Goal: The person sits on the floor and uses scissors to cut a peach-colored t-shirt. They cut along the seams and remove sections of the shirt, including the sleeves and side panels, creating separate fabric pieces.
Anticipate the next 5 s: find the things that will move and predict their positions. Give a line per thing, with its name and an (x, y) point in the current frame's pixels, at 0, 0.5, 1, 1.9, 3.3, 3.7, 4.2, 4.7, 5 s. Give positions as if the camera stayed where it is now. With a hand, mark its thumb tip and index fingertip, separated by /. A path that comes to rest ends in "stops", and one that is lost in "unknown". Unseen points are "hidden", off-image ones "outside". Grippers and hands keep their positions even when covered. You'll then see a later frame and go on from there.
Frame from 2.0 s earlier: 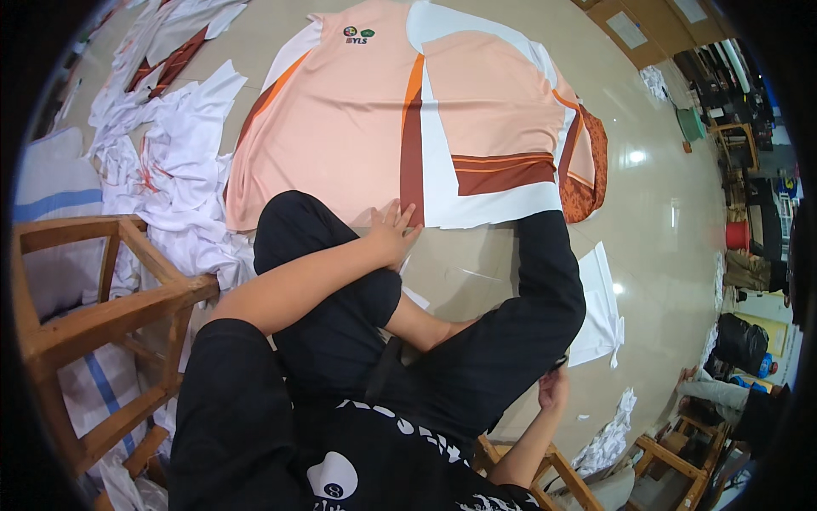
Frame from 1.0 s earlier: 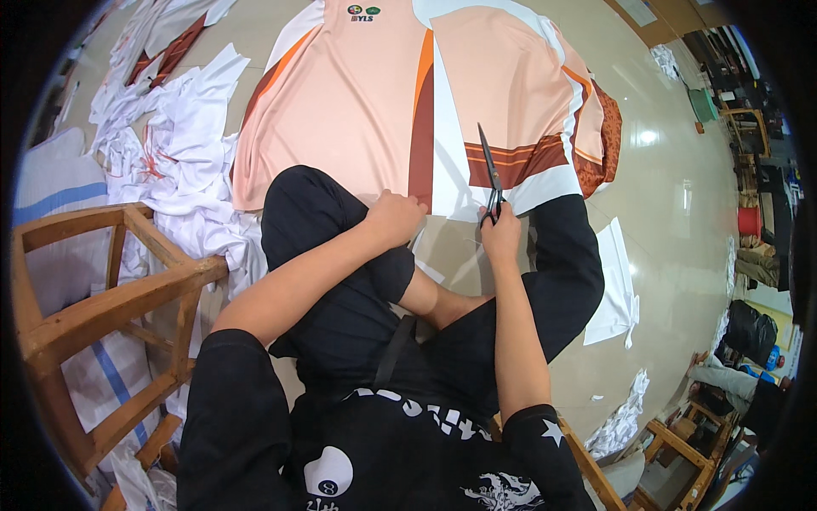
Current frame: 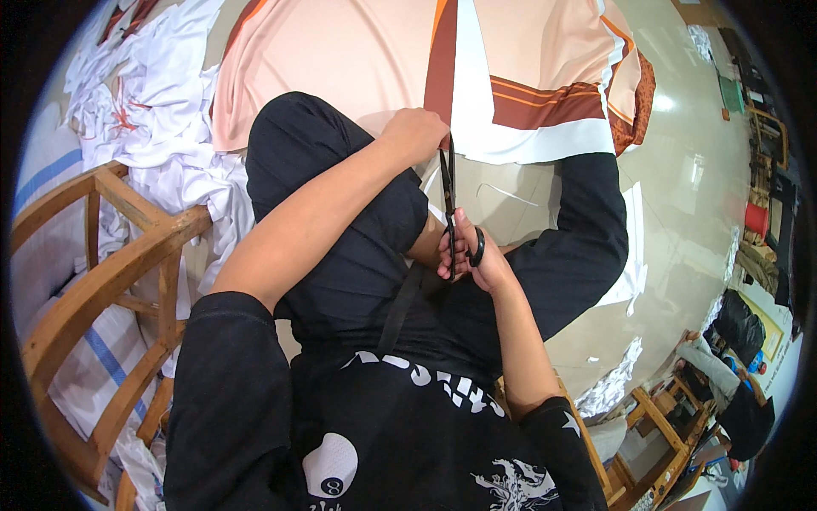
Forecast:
black scissors: (451, 202) (452, 196) (456, 192) (453, 195) (456, 172) (455, 173) (455, 148) (454, 143) (453, 140)
peach shirt fabric with logos: (377, 57) (378, 59) (377, 58) (377, 55) (376, 47) (376, 45) (375, 39) stops
right hand: (463, 206)/(446, 248) (456, 202)/(453, 247) (452, 203)/(457, 241) (444, 208)/(453, 243) (448, 181)/(450, 223) (443, 185)/(450, 221) (446, 163)/(448, 204) (438, 157)/(448, 193) (441, 155)/(448, 192)

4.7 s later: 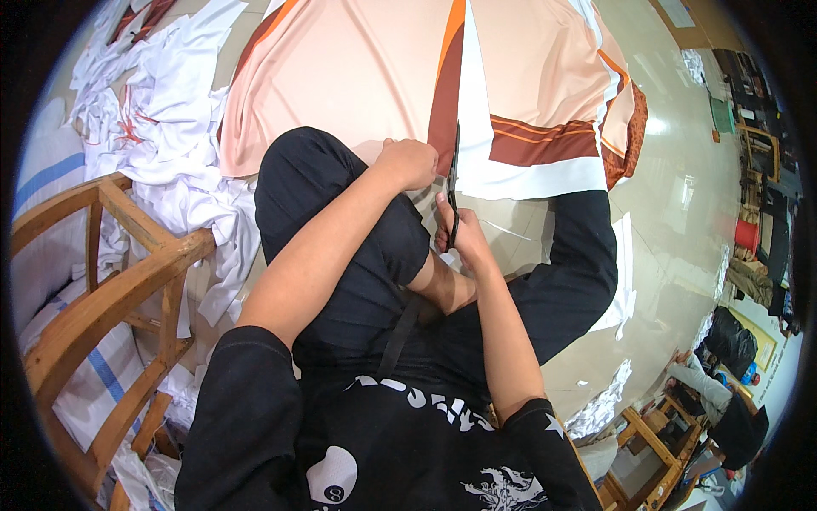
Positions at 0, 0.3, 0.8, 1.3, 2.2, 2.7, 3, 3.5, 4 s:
black scissors: (453, 180) (453, 177) (455, 164) (455, 155) (462, 113) (460, 110) (463, 88) (464, 79) (463, 70)
right hand: (438, 193)/(446, 228) (441, 192)/(446, 227) (445, 176)/(445, 214) (441, 167)/(445, 201) (451, 121)/(455, 161) (444, 116)/(454, 151) (452, 92)/(460, 130) (451, 82)/(460, 119) (448, 70)/(461, 103)

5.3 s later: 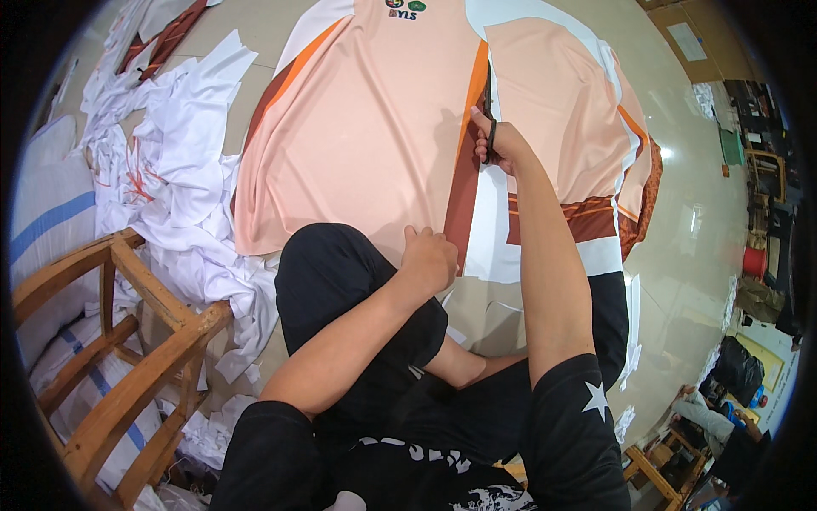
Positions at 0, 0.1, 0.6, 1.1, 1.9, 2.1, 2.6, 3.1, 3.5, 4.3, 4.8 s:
black scissors: (489, 105) (490, 103) (491, 82) (492, 77) (493, 78) (493, 77) (531, 117) (478, 273) (505, 245) (542, 159) (512, 225)
peach shirt fabric with logos: (400, 128) (399, 127) (399, 126) (399, 127) (398, 126) (397, 126) (394, 122) (417, 162) (397, 164) (393, 160) (381, 164)
left hand: (453, 269)/(441, 261) (453, 269)/(442, 261) (455, 269)/(442, 262) (457, 269)/(444, 262) (456, 269)/(444, 262) (457, 269)/(444, 261) (453, 239)/(454, 205) (431, 284)/(426, 265) (369, 233)/(368, 204) (401, 135)/(367, 90) (446, 234)/(434, 217)
right hand: (471, 101)/(482, 132) (473, 100)/(484, 132) (479, 75)/(492, 111) (479, 74)/(492, 107) (477, 76)/(494, 105) (478, 76)/(494, 104) (515, 143)/(532, 162) (481, 302)/(498, 306) (503, 276)/(521, 276) (533, 191)/(548, 195) (496, 252)/(503, 260)

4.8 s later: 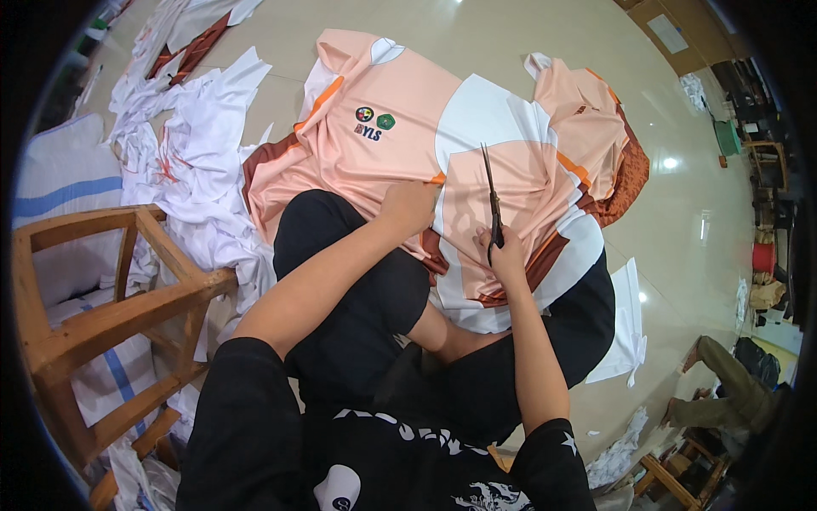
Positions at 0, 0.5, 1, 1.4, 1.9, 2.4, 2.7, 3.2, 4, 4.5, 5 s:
black scissors: (494, 204) (506, 222) (474, 229) (468, 207) (468, 204) (469, 205) (468, 207) (462, 216) (446, 194) (436, 195) (430, 180)
left hand: (432, 214)/(421, 200) (432, 200)/(426, 195) (423, 194)/(416, 194) (421, 200)/(418, 200) (422, 202)/(417, 201) (422, 203)/(417, 201) (421, 203)/(417, 202) (419, 199)/(413, 201) (411, 204)/(407, 200) (406, 201)/(404, 199) (397, 201)/(396, 195)
right hand: (480, 229)/(488, 240) (498, 248)/(497, 258) (483, 241)/(493, 271) (475, 222)/(493, 250) (474, 223)/(499, 246) (473, 226)/(498, 247) (471, 228)/(494, 250) (456, 232)/(473, 260) (436, 205)/(449, 239) (424, 207)/(435, 239) (419, 186)/(425, 221)

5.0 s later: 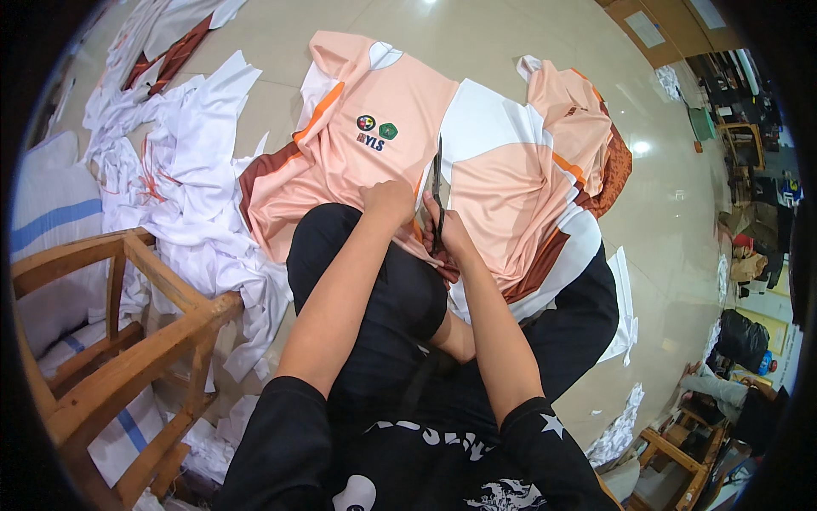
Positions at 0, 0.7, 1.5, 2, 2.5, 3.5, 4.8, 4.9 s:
black scissors: (437, 187) (434, 176) (434, 153) (437, 141) (439, 133) (445, 115) (488, 235) (484, 233)
peach shirt fabric with logos: (366, 162) (365, 160) (364, 156) (364, 154) (365, 150) (365, 145) (350, 148) (349, 151)
left hand: (402, 208)/(399, 202) (401, 212)/(391, 205) (403, 211)/(389, 207) (408, 211)/(394, 203) (411, 209)/(394, 207) (411, 208)/(394, 208) (287, 145)/(273, 136) (300, 147)/(280, 137)
right hand: (426, 193)/(433, 227) (424, 182)/(426, 216) (421, 154)/(422, 187) (427, 140)/(424, 175) (428, 128)/(422, 162) (435, 109)/(435, 136) (469, 262)/(477, 272) (468, 260)/(478, 267)

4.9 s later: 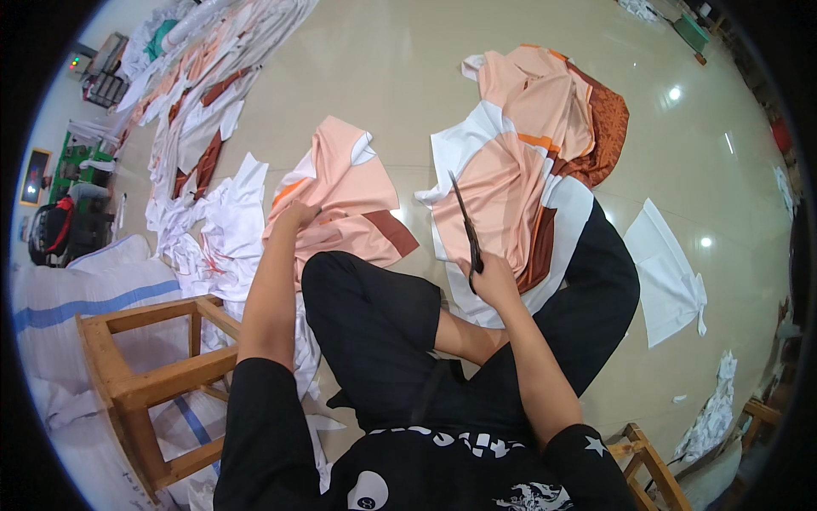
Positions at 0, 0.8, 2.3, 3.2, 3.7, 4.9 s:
black scissors: (470, 231) (672, 58) (470, 249) (470, 235) stops
peach shirt fabric with logos: (345, 201) (342, 192) (359, 182) stops
peach and white sleeve fabric: (517, 175) (575, 120) (527, 104) stops
left hand: (314, 209)/(300, 205) (320, 249)/(317, 210) (410, 241)/(396, 184) unknown
right hand: (459, 261)/(476, 265) (661, 64)/(665, 58) (477, 266)/(500, 287) (478, 250)/(508, 261) stops

